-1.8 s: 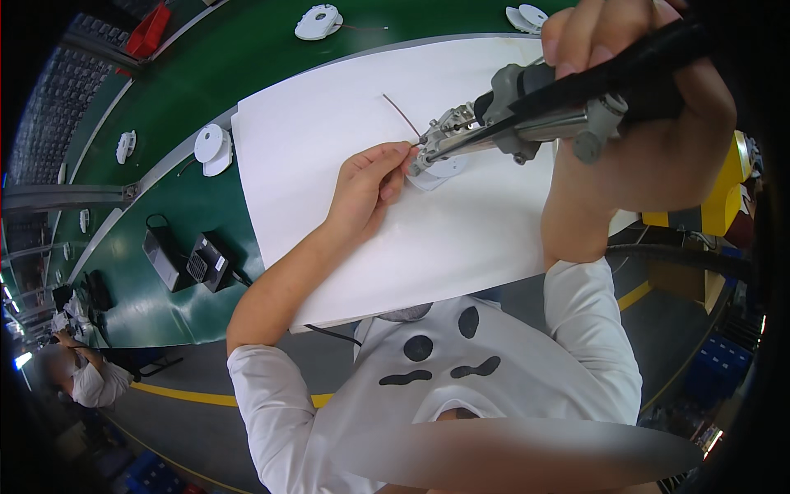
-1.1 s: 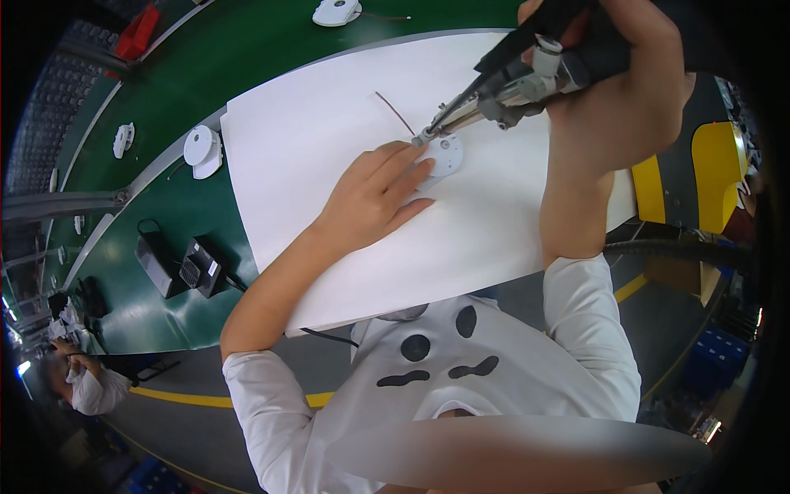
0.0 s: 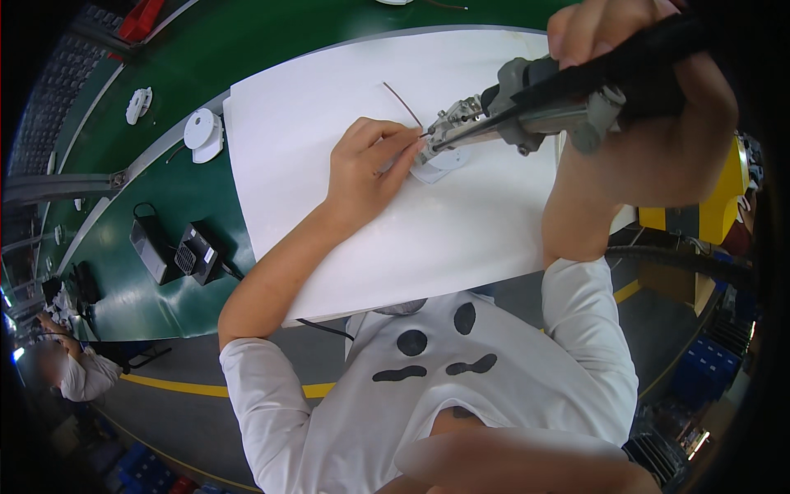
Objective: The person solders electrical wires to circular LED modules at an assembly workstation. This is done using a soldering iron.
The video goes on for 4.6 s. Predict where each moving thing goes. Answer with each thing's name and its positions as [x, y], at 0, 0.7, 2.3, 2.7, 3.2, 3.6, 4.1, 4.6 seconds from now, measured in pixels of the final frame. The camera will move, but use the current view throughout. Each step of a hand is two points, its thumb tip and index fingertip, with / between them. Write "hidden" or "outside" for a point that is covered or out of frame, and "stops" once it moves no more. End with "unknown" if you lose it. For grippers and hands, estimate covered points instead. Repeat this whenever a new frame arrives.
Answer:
soldering iron tool with feed tube: [555, 99] [550, 82] [633, 81] [571, 73] [553, 77] [539, 80] [595, 71] [557, 84]
white round LED module with wire: [437, 156] [443, 150] outside outside hidden hidden hidden hidden
white round LED module with wire: hidden hidden [445, 62] [464, 118] [424, 113] [410, 117] [432, 129] [440, 134]
left hand: [415, 151]/[416, 134] [426, 187]/[436, 161] [397, 54]/[394, 58] [419, 178]/[432, 145] [422, 173]/[431, 146] [421, 173]/[431, 148] [417, 181]/[441, 164] [420, 183]/[445, 168]

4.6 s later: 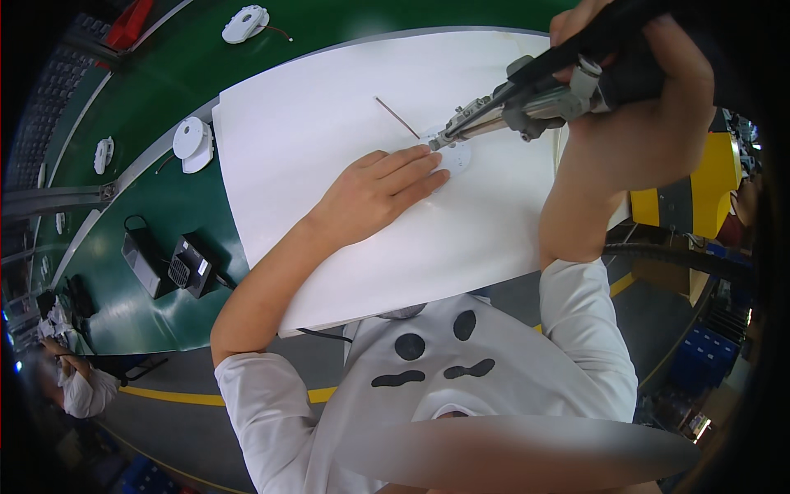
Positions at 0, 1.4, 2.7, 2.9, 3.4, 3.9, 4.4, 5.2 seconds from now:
soldering iron tool with feed tube: [558, 91] [602, 80] [581, 97] [564, 94] [538, 77] [578, 73] [544, 97] [541, 91]
white round LED module with wire: [444, 153] [426, 121] outside outside outside outside hidden hidden
white round LED module with wire: [244, 23] [244, 23] [434, 126] [432, 122] [417, 119] [454, 146] [428, 133] [419, 134]
left hand: [413, 188]/[439, 172] [384, 157]/[405, 138] [408, 166]/[423, 134] [411, 170]/[425, 139] [412, 170]/[415, 144] [421, 184]/[435, 160] [414, 176]/[428, 147] [414, 177]/[427, 146]
right hand: [663, 46]/[615, 8] [713, 80]/[680, 37] unknown

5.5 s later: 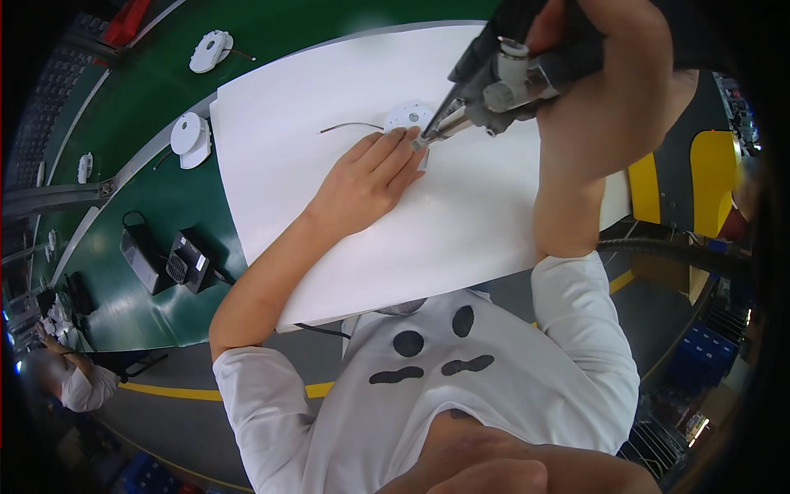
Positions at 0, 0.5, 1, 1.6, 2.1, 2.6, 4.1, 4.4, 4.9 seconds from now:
soldering iron tool with feed tube: [512, 82] [595, 73] [555, 91] [547, 87] [616, 74] [628, 87] [577, 81] [578, 85] [556, 92]
white round LED module with wire: [410, 126] [453, 155] [452, 158] [445, 158] [459, 79] outside stops
white round LED module with wire: [211, 51] [211, 51] [211, 51] [211, 51] [211, 51] [329, 6] [469, 135] [458, 133] [450, 132]
left hand: [411, 172]/[418, 149] [422, 188]/[442, 166] [420, 189]/[441, 166] [420, 187]/[440, 165] [415, 111]/[428, 85] [303, 9]/[298, 2] [422, 177]/[437, 152] [422, 176]/[437, 152] [424, 178]/[430, 155]

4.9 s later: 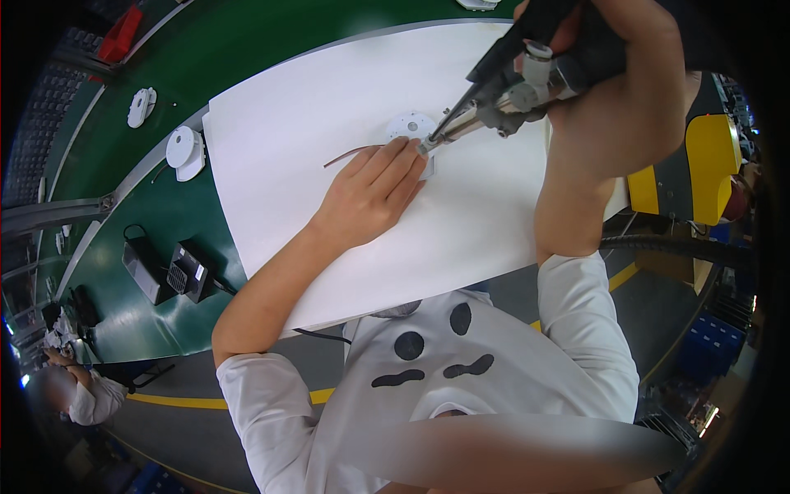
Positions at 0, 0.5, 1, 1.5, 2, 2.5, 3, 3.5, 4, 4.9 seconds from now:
soldering iron tool with feed tube: [528, 84] [523, 87] [519, 86] [519, 80] [520, 83] [577, 76] [537, 81] [518, 66] [592, 73] [544, 99]
white round LED module with wire: [411, 137] [404, 138] [402, 141] [400, 135] [407, 139] [442, 149] [434, 157] [439, 153] outside outside
white round LED module with wire: [142, 107] [142, 107] [142, 107] [142, 107] [142, 107] [142, 107] [142, 107] [142, 107] [242, 23] [414, 142]
left hand: [413, 181]/[418, 157] [411, 181]/[416, 159] [412, 180]/[415, 161] [414, 180]/[418, 157] [412, 180]/[415, 161] [420, 191]/[430, 168] [419, 192]/[432, 171] [415, 185]/[429, 165] [245, 39]/[236, 37] [406, 187]/[405, 166]
right hand: [543, 6]/outside outside outside outside outside [650, 14]/outside [559, 11]/outside outside [702, 55]/[666, 13] outside

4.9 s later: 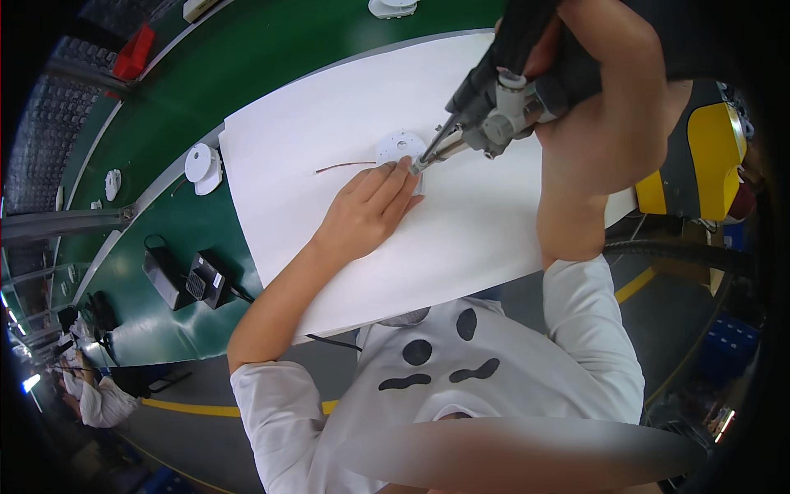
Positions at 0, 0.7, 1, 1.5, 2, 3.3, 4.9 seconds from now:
soldering iron tool with feed tube: [509, 106] [466, 101] [527, 79] [494, 94] [497, 87] [554, 75] hidden
white round LED module with wire: [401, 154] [372, 160] [413, 164] [412, 166] [408, 168] [307, 45] [307, 45]
white round LED module with wire: [202, 168] [202, 168] [202, 168] [202, 168] [202, 168] [202, 167] [400, 139]
left hand: [413, 198]/[411, 178] [406, 196]/[412, 169] [418, 198]/[427, 177] [413, 199]/[427, 179] [416, 198]/[427, 178] [223, 177]/[208, 170] [414, 183]/[417, 158]
right hand: outside outside [603, 3]/outside [547, 0]/outside [549, 13]/outside [671, 36]/[652, 2] unknown

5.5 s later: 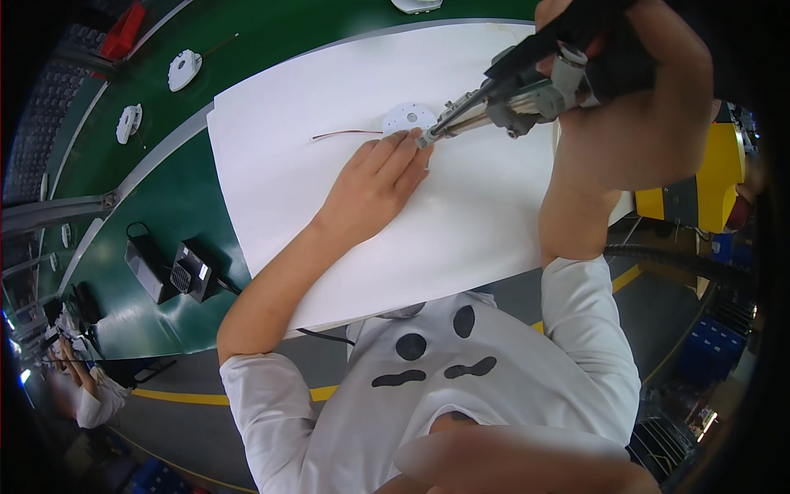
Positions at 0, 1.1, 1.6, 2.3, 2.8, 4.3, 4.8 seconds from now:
soldering iron tool with feed tube: [543, 89] [547, 106] [546, 93] [516, 84] [568, 89] [637, 81] [594, 100]
white round LED module with wire: [409, 127] [402, 134] [403, 132] [403, 136] [451, 163] outside outside
white round LED module with wire: [184, 69] [184, 69] [184, 69] [184, 69] [184, 69] outside [375, 140]
left hand: [415, 173]/[425, 146] [415, 171]/[445, 140] [413, 174]/[426, 150] [412, 176]/[420, 151] [417, 189]/[438, 171] outside [355, 206]/[346, 186]
right hand: [593, 14]/outside [624, 69]/[639, 31] [609, 34]/outside outside [671, 28]/outside unknown

